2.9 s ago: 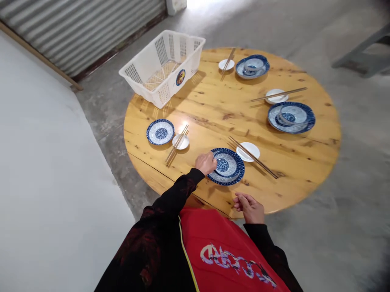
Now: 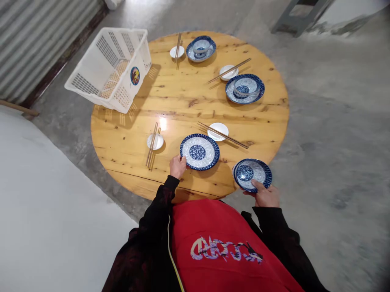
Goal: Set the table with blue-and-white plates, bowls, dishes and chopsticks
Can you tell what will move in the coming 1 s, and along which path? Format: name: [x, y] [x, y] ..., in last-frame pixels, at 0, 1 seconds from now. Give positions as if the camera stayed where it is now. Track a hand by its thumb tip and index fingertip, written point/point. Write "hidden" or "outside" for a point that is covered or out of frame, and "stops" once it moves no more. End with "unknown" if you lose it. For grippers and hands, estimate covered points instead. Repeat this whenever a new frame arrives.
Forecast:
blue-and-white bowl: [253, 174] [254, 188]
blue-and-white bowl: [243, 178] [243, 189]
right hand: [250, 180]/[251, 180] [249, 194]/[251, 193]

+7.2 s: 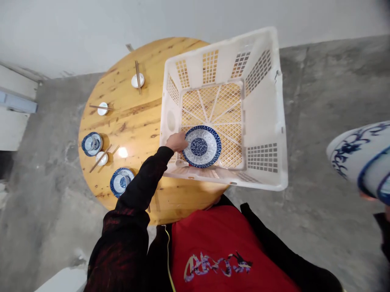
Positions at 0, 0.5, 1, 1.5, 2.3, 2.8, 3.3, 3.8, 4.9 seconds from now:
blue-and-white bowl: hidden [298, 121] [213, 98] [193, 95] [189, 96] stops
blue-and-white bowl: hidden [257, 131] hidden hidden [155, 131] hidden hidden hidden hidden
left hand: [184, 146]/[184, 145] [183, 144]/[184, 141] [184, 142]/[185, 140] [161, 189]/[162, 180] [148, 215]/[149, 207] [115, 261]/[120, 252] [95, 263]/[103, 253] [77, 210]/[83, 207] [87, 149]/[87, 149]

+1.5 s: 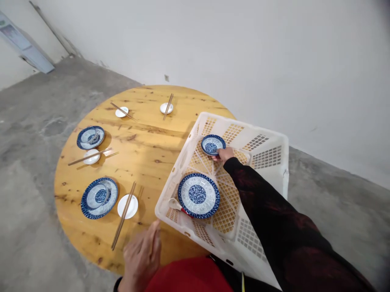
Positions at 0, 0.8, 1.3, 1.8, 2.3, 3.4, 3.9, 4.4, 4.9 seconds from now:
blue-and-white bowl: [91, 136] [91, 136] [91, 136] [91, 136] [91, 136] [92, 135] [97, 187] [102, 191] [104, 192]
left hand: [155, 233]/[161, 223] [121, 258]/[127, 248] outside outside/[18, 285] [25, 203]/[36, 201] [85, 137]/[85, 138] [93, 181]/[89, 182] unknown

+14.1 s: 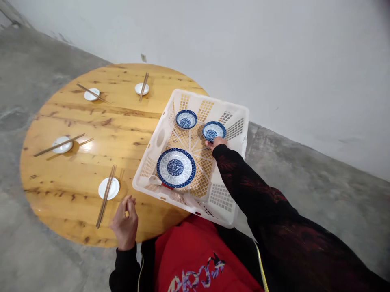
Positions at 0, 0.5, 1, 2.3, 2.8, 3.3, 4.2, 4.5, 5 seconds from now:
blue-and-white bowl: [214, 131] [210, 122] [205, 112] [187, 121] stops
blue-and-white bowl: [212, 138] [208, 129] [203, 119] [185, 126] [185, 126] [185, 126] hidden hidden hidden
pair of wooden chopsticks: [106, 195] [106, 195] [106, 195] [106, 195] [106, 195] [108, 195] [86, 213] [77, 216] [39, 225]
left hand: [129, 201]/[131, 197] [125, 208]/[127, 204] [124, 215]/[125, 210] [116, 224]/[120, 219] [108, 245]/[107, 238] [105, 216]/[106, 213] [95, 232]/[101, 230] [41, 193]/[51, 191] [50, 159]/[54, 157]

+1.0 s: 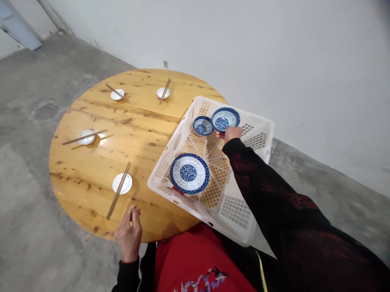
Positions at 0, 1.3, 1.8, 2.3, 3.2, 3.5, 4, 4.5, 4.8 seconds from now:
blue-and-white bowl: [225, 119] [206, 127] stops
blue-and-white bowl: [222, 127] [202, 131] [202, 131] [202, 131] hidden hidden hidden hidden hidden
pair of wooden chopsticks: [119, 191] [119, 191] [119, 191] [120, 189] [100, 203] [91, 204] [59, 206] [73, 176] [72, 179]
pair of wooden chopsticks: [85, 137] [85, 137] [85, 137] [85, 137] [85, 137] [85, 137] [85, 139] [75, 173] [73, 177]
left hand: [135, 210]/[136, 206] [127, 219]/[130, 214] [116, 237]/[116, 230] [115, 208]/[116, 206] [106, 222]/[111, 221] [65, 177]/[72, 177] [74, 148]/[78, 146] [68, 187]/[76, 190] [68, 192]/[74, 198]
right hand: [227, 128]/[226, 125] [213, 128]/[217, 127] unknown

